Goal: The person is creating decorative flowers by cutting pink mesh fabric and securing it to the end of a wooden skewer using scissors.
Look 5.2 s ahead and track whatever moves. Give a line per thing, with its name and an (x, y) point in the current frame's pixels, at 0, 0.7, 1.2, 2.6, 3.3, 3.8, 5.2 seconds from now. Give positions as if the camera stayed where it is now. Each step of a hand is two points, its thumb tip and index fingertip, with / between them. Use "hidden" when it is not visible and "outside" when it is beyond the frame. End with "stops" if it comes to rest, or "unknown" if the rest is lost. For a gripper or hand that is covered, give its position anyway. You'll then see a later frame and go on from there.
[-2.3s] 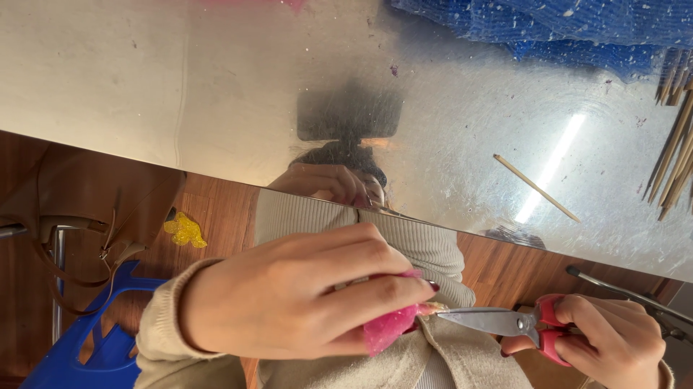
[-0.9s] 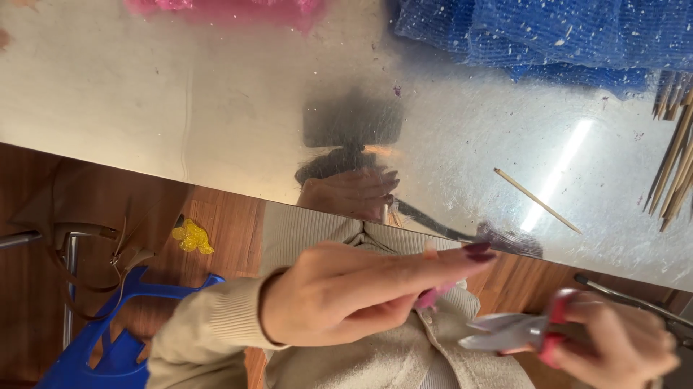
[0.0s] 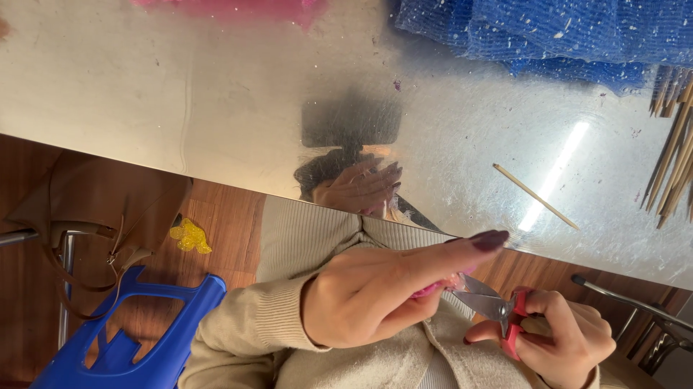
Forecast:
red-handled scissors: (501, 311) (496, 317) (498, 314) (497, 310) (496, 313) (490, 316) (486, 302)
pink mesh flower on a skewer: (435, 286) (457, 281) (459, 275) (466, 274) (448, 262) (450, 266) (444, 241)
left hand: (439, 280)/(472, 254) (441, 278)/(481, 251) (436, 273)/(469, 249) (450, 268)/(480, 246) (433, 250)/(477, 221) (435, 255)/(471, 237) (430, 238)/(463, 211)
right hand: (470, 330)/(527, 315) (459, 334)/(516, 319) (464, 335)/(517, 318) (462, 319)/(518, 319) (458, 335)/(508, 310) (453, 338)/(503, 317) (449, 325)/(507, 315)

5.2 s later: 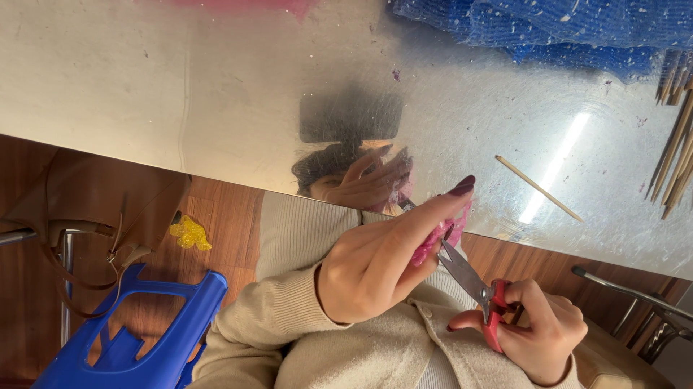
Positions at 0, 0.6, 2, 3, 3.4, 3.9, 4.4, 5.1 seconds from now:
red-handled scissors: (484, 296) (485, 296) (471, 295) (473, 309) (499, 323) (463, 310) (470, 309) (474, 313)
pink mesh flower on a skewer: (440, 236) (440, 243) (452, 253) (414, 260) (411, 282) (425, 243) (436, 240) (441, 244)
left hand: (426, 232)/(458, 204) (434, 232)/(447, 206) (443, 257)/(458, 218) (394, 246)/(415, 232) (403, 260)/(425, 237) (398, 231)/(438, 210) (417, 236)/(436, 202) (410, 233)/(443, 213)
right hand: (447, 319)/(505, 309) (446, 321)/(506, 312) (434, 322)/(481, 305) (526, 371)/(472, 326) (513, 378)/(487, 326) (448, 324)/(470, 328) (495, 372)/(475, 323) (496, 373)/(479, 329)

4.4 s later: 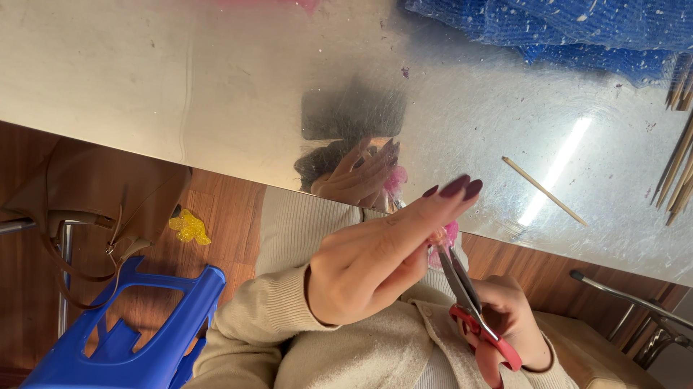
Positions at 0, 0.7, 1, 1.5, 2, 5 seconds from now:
red-handled scissors: (472, 310) (476, 314) (474, 311) (479, 310) (478, 309) (493, 335)
pink mesh flower on a skewer: (444, 240) (450, 244) (453, 244) (457, 239) (458, 261) (488, 283)
left hand: (424, 235)/(446, 201) (417, 232)/(453, 212) (416, 229)/(452, 211) (424, 229)/(455, 206) (429, 253)/(466, 233) (436, 270)/(472, 241)
right hand: (498, 374)/(477, 325) (498, 375)/(481, 330) (497, 371)/(478, 329) (504, 372)/(482, 326) (499, 373)/(480, 329) outside

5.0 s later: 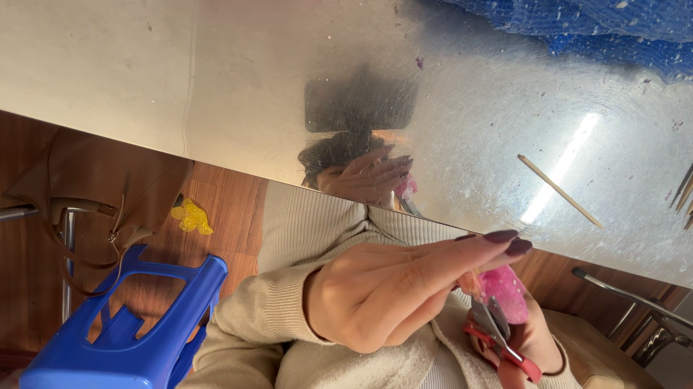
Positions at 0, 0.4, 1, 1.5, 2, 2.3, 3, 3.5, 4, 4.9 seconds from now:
red-handled scissors: (497, 336) (487, 332) (496, 336) (602, 342) (580, 324) (582, 322) (562, 334) (560, 331) (556, 328) (552, 323)
pink mesh flower on a skewer: (499, 290) (487, 291) (462, 283) (470, 288) (493, 282) (489, 280) (497, 277) (483, 294) (472, 294) (480, 292)
left hand: (443, 274)/(484, 245) (445, 265)/(491, 272) (424, 269)/(464, 251) (435, 277)/(450, 252) (438, 257)/(474, 272) (444, 268)/(462, 224) (437, 271)/(457, 264) (433, 274)/(476, 286) (420, 282)/(466, 286) (446, 313)/(481, 261)
right hand: outside (496, 386)/(481, 334) (478, 383)/(492, 340) (578, 376)/(550, 383) (621, 350)/(631, 321) (615, 355)/(625, 327) (585, 339)/(588, 333) (591, 342)/(590, 343) (575, 328)/(588, 334) (579, 317)/(583, 333)

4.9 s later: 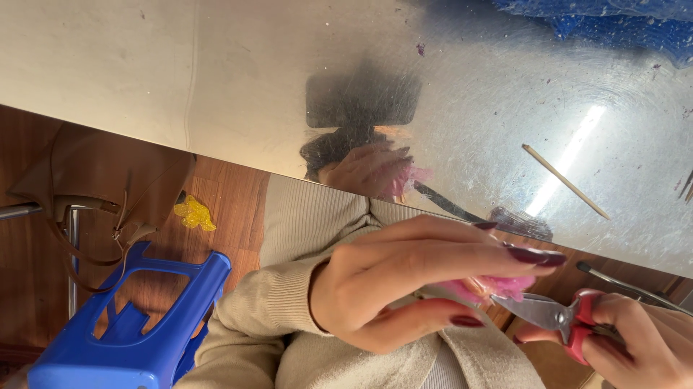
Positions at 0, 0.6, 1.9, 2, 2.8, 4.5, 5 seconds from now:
red-handled scissors: (560, 318) (602, 327) (592, 324) (592, 324) (575, 318) (573, 308) (585, 307)
pink mesh flower on a skewer: (491, 287) (417, 270) (423, 328) (423, 328) (436, 321) (428, 302) (413, 274)
left hand: (455, 308)/(492, 255) (435, 244)/(473, 235) (447, 282)/(455, 275) (446, 283)/(456, 276) (455, 264)/(460, 270) (446, 310)/(471, 275) (436, 280)/(467, 277)
right hand: (588, 312)/(592, 328) (603, 345)/(633, 339) (626, 347)/(645, 323) (624, 345)/(644, 324) (605, 335)/(623, 305) (620, 316)/(641, 322) unknown

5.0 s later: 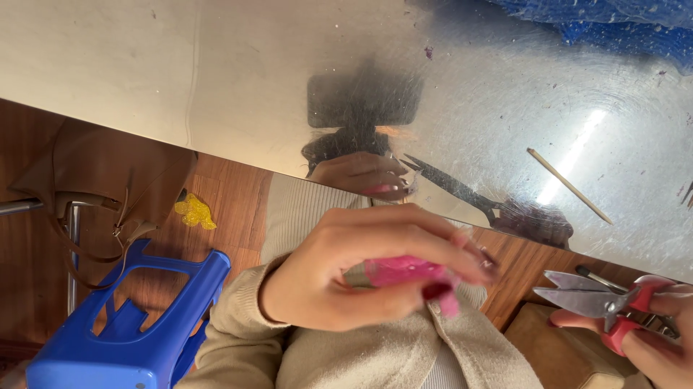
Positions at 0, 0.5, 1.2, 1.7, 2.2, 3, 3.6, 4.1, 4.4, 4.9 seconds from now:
red-handled scissors: (584, 311) (597, 309) (584, 309) (564, 314) (499, 305) (496, 309) (499, 309) (500, 303) (501, 306) (504, 309)
pink mesh flower on a skewer: (415, 276) (443, 275) (421, 247) (452, 252) (463, 251) (385, 240) (445, 267) (455, 257) (458, 273) (466, 278)
left hand: (438, 282)/(469, 279) (443, 263)/(474, 250) (409, 213)/(418, 133) (435, 249)/(449, 228) (441, 261)/(469, 243) (430, 238)/(446, 224) (434, 258)/(470, 254) (437, 238)/(472, 228) (448, 247)/(479, 256) (458, 275)/(486, 248)

